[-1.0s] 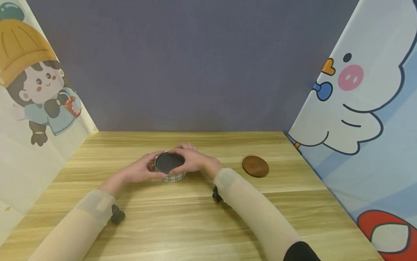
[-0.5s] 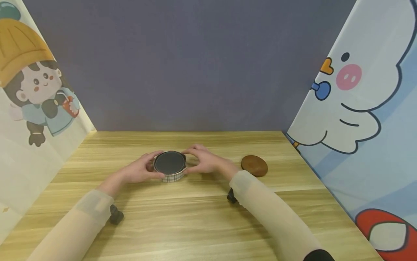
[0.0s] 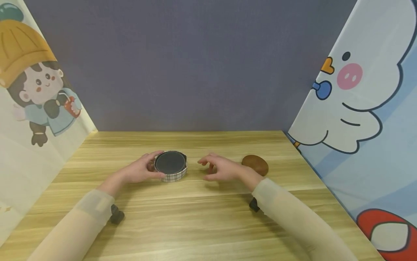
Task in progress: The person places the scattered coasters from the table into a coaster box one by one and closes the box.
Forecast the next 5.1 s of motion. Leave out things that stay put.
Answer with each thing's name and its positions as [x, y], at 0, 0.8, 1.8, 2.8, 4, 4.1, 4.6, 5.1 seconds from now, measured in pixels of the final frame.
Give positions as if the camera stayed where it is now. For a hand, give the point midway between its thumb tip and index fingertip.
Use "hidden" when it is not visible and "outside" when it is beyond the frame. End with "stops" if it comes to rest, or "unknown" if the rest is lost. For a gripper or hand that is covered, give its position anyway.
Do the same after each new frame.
round brown coaster: [255, 165] [255, 165] [255, 165] [254, 165] [223, 162] [220, 161] [201, 161] [186, 158]
right hand: [202, 171] [229, 174] [263, 164] [252, 165] [221, 162] [217, 161] [198, 161] [183, 159]

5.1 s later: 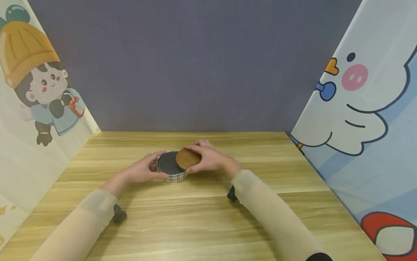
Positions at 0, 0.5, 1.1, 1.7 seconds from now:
round brown coaster: [189, 159] [175, 160] [171, 163] [171, 163]
right hand: [186, 159] [173, 160] [168, 163] [169, 162]

